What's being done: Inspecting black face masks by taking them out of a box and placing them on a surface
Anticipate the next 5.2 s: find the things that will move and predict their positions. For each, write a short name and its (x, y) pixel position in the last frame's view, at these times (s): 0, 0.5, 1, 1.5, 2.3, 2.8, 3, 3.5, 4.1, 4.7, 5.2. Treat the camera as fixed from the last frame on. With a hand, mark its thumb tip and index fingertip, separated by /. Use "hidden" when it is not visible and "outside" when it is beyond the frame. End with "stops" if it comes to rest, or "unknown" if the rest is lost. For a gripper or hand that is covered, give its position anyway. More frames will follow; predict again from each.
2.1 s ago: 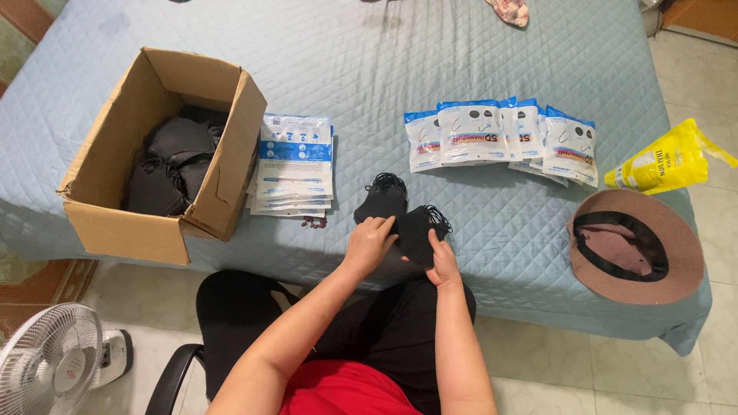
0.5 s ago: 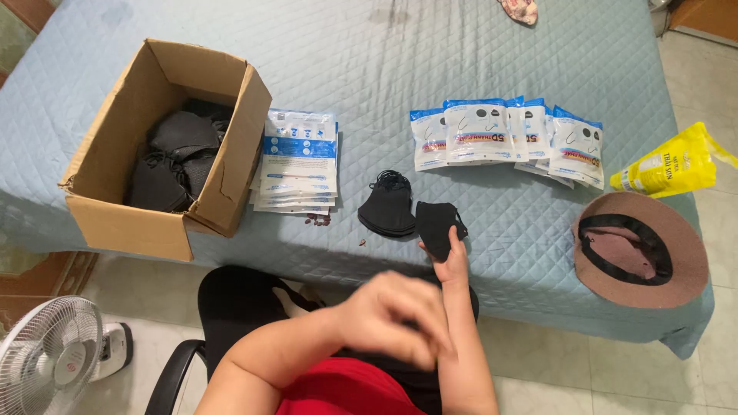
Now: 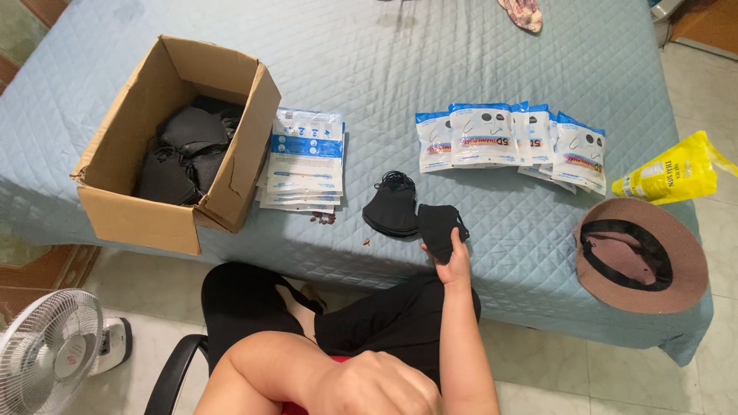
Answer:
small bunch of black face masks: (439, 229) (436, 230) (430, 229) (430, 227) (422, 229) (422, 228) (437, 228) (442, 221) (425, 226) (420, 225) (439, 225)
black face mask: hidden hidden hidden hidden hidden (415, 222) (411, 204) (392, 205) (393, 194) (393, 194) hidden
black face mask: hidden hidden hidden hidden hidden hidden hidden hidden hidden (419, 221) (419, 198)
left hand: outside (383, 227)/(383, 225) (367, 241)/(362, 237) (363, 240)/(360, 237) (397, 224)/(398, 209) (397, 214)/(399, 209) (391, 198)/(393, 192) (364, 207)/(366, 199) (397, 213)/(394, 198) (396, 217)/(396, 213) (388, 195)/(389, 190)
right hand: (455, 227)/(446, 222) (457, 231)/(442, 223) (454, 226)/(436, 223) (451, 226)/(436, 223) (437, 228)/(430, 232) (436, 230)/(430, 227) (446, 227)/(441, 225) (453, 227)/(452, 225) (433, 231)/(433, 230) (433, 229)/(431, 223) (441, 229)/(441, 224)

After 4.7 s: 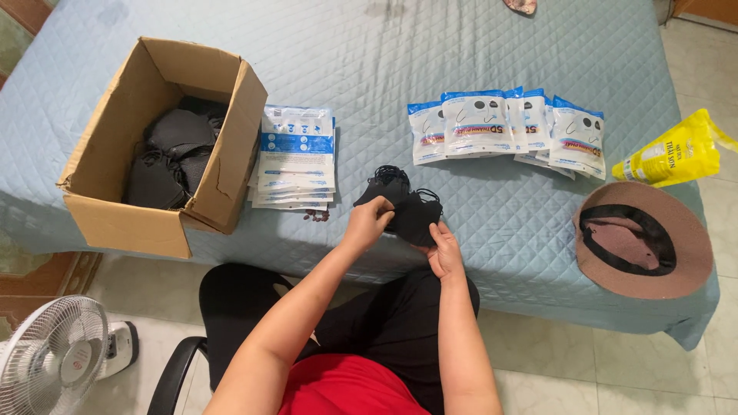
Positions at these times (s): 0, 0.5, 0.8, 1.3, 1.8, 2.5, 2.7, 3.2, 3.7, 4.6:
stack of black face masks: (385, 189) (385, 189) (385, 189) (385, 189) (385, 189) (385, 189) (385, 189) (385, 189) (385, 189) (373, 200)
small bunch of black face masks: (416, 219) (436, 218) (444, 211) (428, 214) (421, 216) (417, 217) (417, 218) (438, 211) (427, 214) hidden
black face mask: (412, 217) (408, 194) (390, 192) (383, 191) (383, 191) (383, 191) (383, 191) hidden hidden hidden
black face mask: hidden hidden hidden hidden hidden (413, 215) (414, 215) (393, 182) (386, 196) hidden
left hand: (391, 212)/(391, 209) (381, 190)/(383, 185) (364, 194)/(364, 189) (361, 200)/(358, 189) (396, 215)/(394, 200) (393, 213)/(391, 211) (392, 212)/(393, 209) (363, 188)/(363, 184) (368, 201)/(364, 195) (377, 203)/(364, 196)
right hand: (430, 223)/(427, 217) (438, 222)/(438, 217) (459, 218)/(456, 217) (442, 219)/(439, 216) (435, 223)/(432, 221) (434, 222)/(429, 216) (435, 222)/(432, 212) (452, 220)/(453, 210) (444, 224)/(446, 211) (405, 211)/(420, 207)

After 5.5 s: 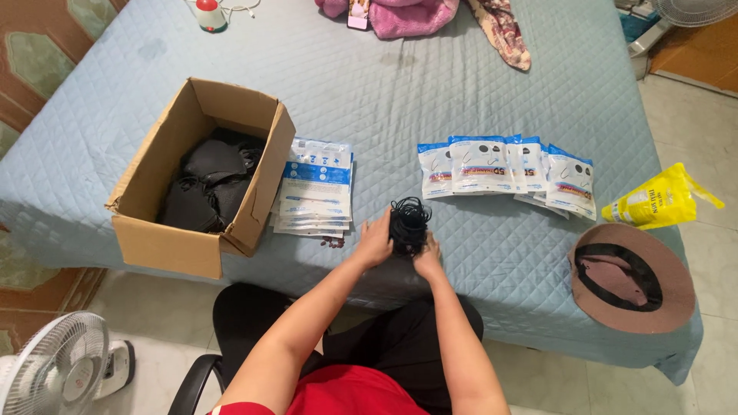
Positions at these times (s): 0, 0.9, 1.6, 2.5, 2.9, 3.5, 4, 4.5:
stack of black face masks: (407, 229) (269, 274) (236, 285) (256, 273) (306, 292) (238, 376) (250, 369) (256, 356)
white and blue plastic mask pouch: (316, 179) (316, 179) (322, 174) (371, 201) (390, 252) (382, 257) (397, 270) (393, 268)
left hand: (391, 240)/(389, 206) (334, 288)/(334, 253) (281, 307)/(287, 293) (320, 286)/(320, 266) (358, 284)/(365, 260) (363, 305)/(383, 276) (357, 307)/(389, 274) (353, 301)/(375, 271)
right hand: (408, 246)/(419, 231) (331, 273)/(331, 267) (326, 195)/(330, 197) (374, 219)/(384, 223) (396, 268)/(398, 272) (389, 285)/(389, 282) (400, 290)/(401, 297) (402, 302)/(402, 308)

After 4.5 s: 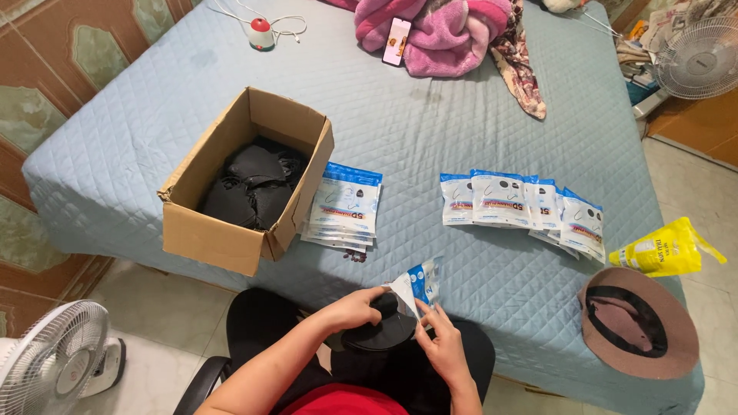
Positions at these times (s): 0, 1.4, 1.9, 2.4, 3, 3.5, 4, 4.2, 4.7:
white and blue plastic mask pouch: (417, 288) (414, 312) (425, 299) (429, 325) (417, 339) (451, 192) (445, 194) stops
left hand: (374, 319)/(394, 292) (405, 322)/(408, 317) (403, 310)/(392, 307) (422, 326)/(408, 330) (412, 313)/(412, 313) (351, 298)/(359, 290) (350, 269)/(352, 263) stops
right hand: (418, 326)/(418, 331) (401, 323)/(403, 335) (397, 337)/(415, 296) (435, 345)/(433, 318) (434, 341)/(420, 334) (448, 208)/(451, 211) (441, 236)/(440, 238) (444, 271)/(441, 266) (446, 280)/(442, 270)

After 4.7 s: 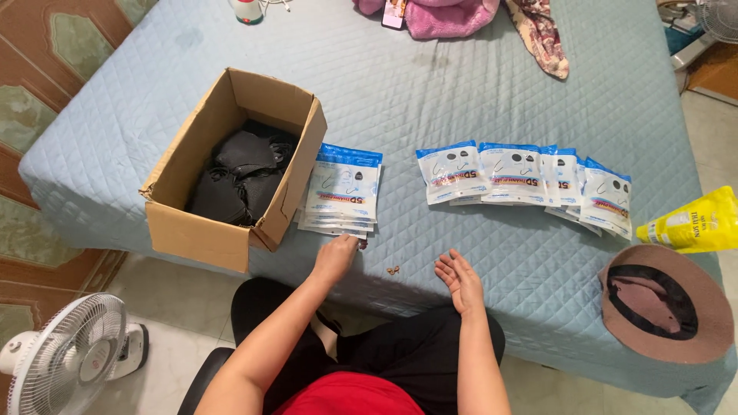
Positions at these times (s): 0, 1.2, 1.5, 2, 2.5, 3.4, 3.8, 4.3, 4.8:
thick stack of black face masks: (218, 198) (218, 198) (241, 204) (237, 200) (214, 166) (425, 261) (412, 287) (414, 287) (447, 264)
left hand: (354, 248)/(354, 247) (259, 156)/(273, 157) (246, 197)/(266, 191) (245, 187)/(245, 187) (219, 166)/(222, 140) (412, 263)/(404, 255) (416, 296)/(418, 267) (411, 278)/(399, 266) (435, 255)/(423, 237)
right hand: (455, 261)/(451, 250) (458, 258)/(455, 250) (459, 256)/(456, 248) (458, 256)/(454, 247) (455, 257)/(452, 246) (413, 270)/(422, 260) (394, 302)/(404, 304) (435, 269)/(424, 258) (483, 259)/(433, 255)

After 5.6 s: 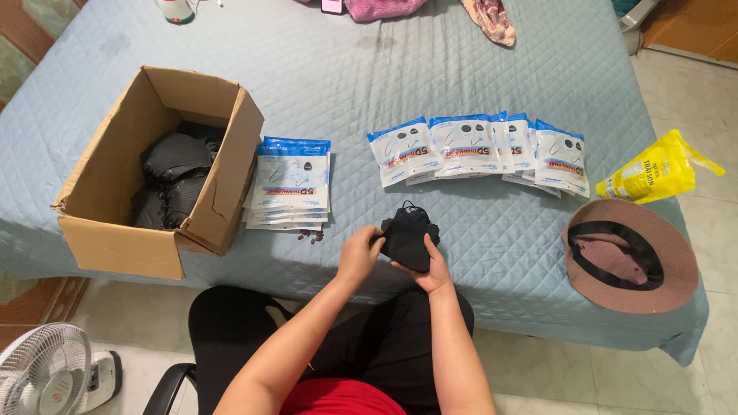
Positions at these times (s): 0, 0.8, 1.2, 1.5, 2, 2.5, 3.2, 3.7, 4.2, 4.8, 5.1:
thick stack of black face masks: (412, 244) (447, 233) (422, 236) (412, 240) (414, 241) (423, 237) (441, 233) (421, 238) (411, 241) (413, 245) (435, 236)
black face mask: (406, 235) (398, 235) (388, 236) hidden hidden hidden hidden hidden hidden hidden hidden
black face mask: hidden hidden hidden hidden (409, 236) (403, 231) (392, 234) (388, 235) hidden hidden hidden
left hand: (383, 238)/(381, 233) (381, 236)/(380, 224) (377, 237)/(372, 226) (392, 232)/(384, 216) (388, 237)/(387, 232) (381, 231)/(382, 227) (372, 234)/(374, 225) (373, 234)/(371, 224) (384, 231)/(381, 219) (380, 237)/(382, 231) (374, 222)/(376, 215)
right hand: (426, 231)/(406, 234) (459, 232)/(443, 225) (430, 231)/(416, 229) (421, 237)/(409, 234) (422, 236)/(410, 235) (430, 234)/(422, 231) (455, 233)/(445, 231) (429, 234)/(418, 235) (419, 239)/(412, 234) (425, 234)/(417, 230) (447, 228)/(430, 229)

